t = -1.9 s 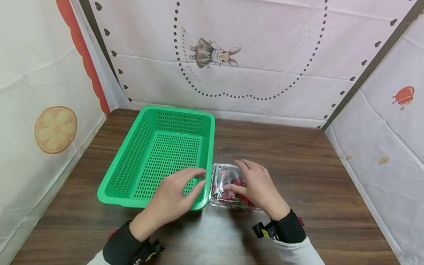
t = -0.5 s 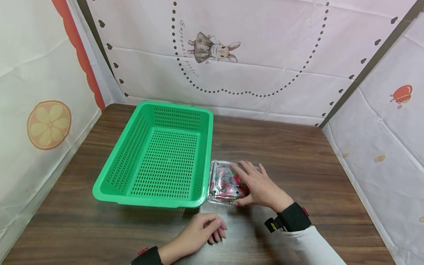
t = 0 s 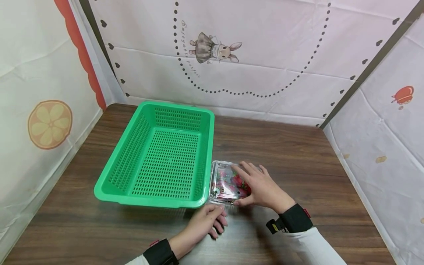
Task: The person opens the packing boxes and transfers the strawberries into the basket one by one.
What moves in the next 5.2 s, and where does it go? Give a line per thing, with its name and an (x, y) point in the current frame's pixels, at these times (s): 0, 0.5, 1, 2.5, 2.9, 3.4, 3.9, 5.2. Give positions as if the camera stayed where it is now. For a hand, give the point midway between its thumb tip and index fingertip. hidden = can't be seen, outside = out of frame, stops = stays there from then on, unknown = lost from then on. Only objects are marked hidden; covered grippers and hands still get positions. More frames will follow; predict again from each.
right hand: (224, 183) (225, 184) (225, 182) (232, 175) (243, 154) (257, 142) (256, 146) (252, 159)

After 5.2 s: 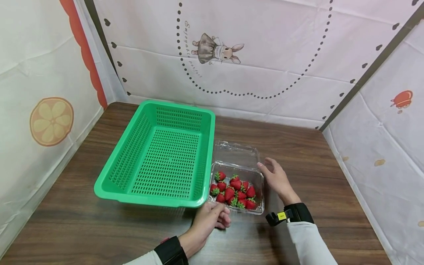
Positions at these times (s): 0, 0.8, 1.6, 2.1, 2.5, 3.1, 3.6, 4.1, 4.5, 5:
small red strawberry: (236, 183) (236, 183) (234, 183) (234, 184) (235, 184) (235, 183) (234, 180) (222, 158) (205, 154) (187, 154)
left hand: (219, 208) (219, 209) (199, 199) (109, 142) (111, 151) (112, 154) stops
right hand: (252, 160) (226, 183) (226, 185) (225, 185) (225, 184) (225, 183) (224, 181) (210, 161) (195, 158) (178, 159)

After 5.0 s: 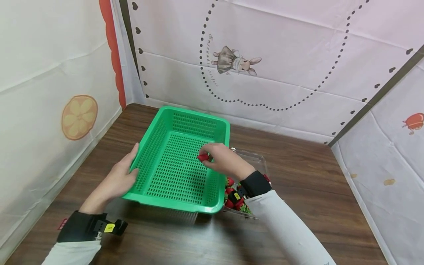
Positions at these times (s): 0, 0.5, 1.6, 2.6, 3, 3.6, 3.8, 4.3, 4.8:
small red strawberry: (203, 157) (194, 158) (181, 163) (180, 169) (178, 172) stops
right hand: (193, 161) (184, 162) (172, 165) (172, 172) (172, 173) (172, 172) (172, 172) (175, 169) (182, 168)

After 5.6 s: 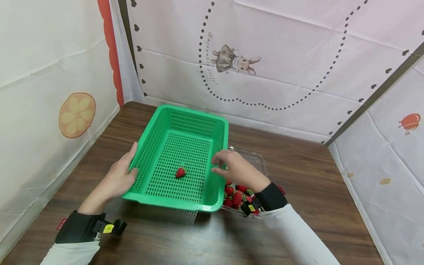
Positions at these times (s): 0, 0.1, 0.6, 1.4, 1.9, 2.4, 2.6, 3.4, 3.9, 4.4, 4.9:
right hand: (204, 168) (206, 168) (215, 171) (221, 185) (226, 192) stops

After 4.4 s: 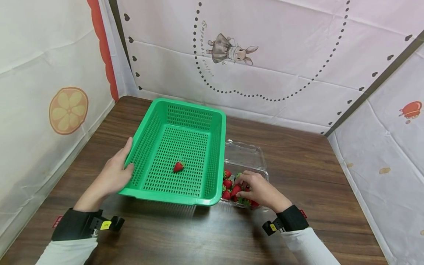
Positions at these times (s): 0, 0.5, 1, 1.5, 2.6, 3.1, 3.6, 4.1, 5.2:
large red strawberry: (236, 190) (236, 188) (236, 187) (236, 185) (235, 178) (233, 177) (231, 175) (229, 173) (212, 168)
right hand: (226, 190) (226, 188) (226, 187) (226, 186) (226, 179) (225, 178) (223, 175) (221, 174) (204, 170)

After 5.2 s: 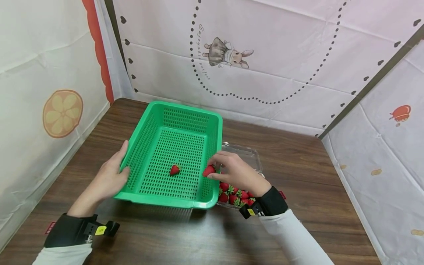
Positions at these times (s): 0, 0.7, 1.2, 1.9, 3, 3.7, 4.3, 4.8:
large red strawberry: (209, 171) (198, 168) (194, 166) (185, 162) (174, 159) (171, 160) (167, 164) (166, 165)
right hand: (201, 173) (190, 170) (186, 169) (178, 165) (167, 161) (164, 163) (159, 165) (158, 167)

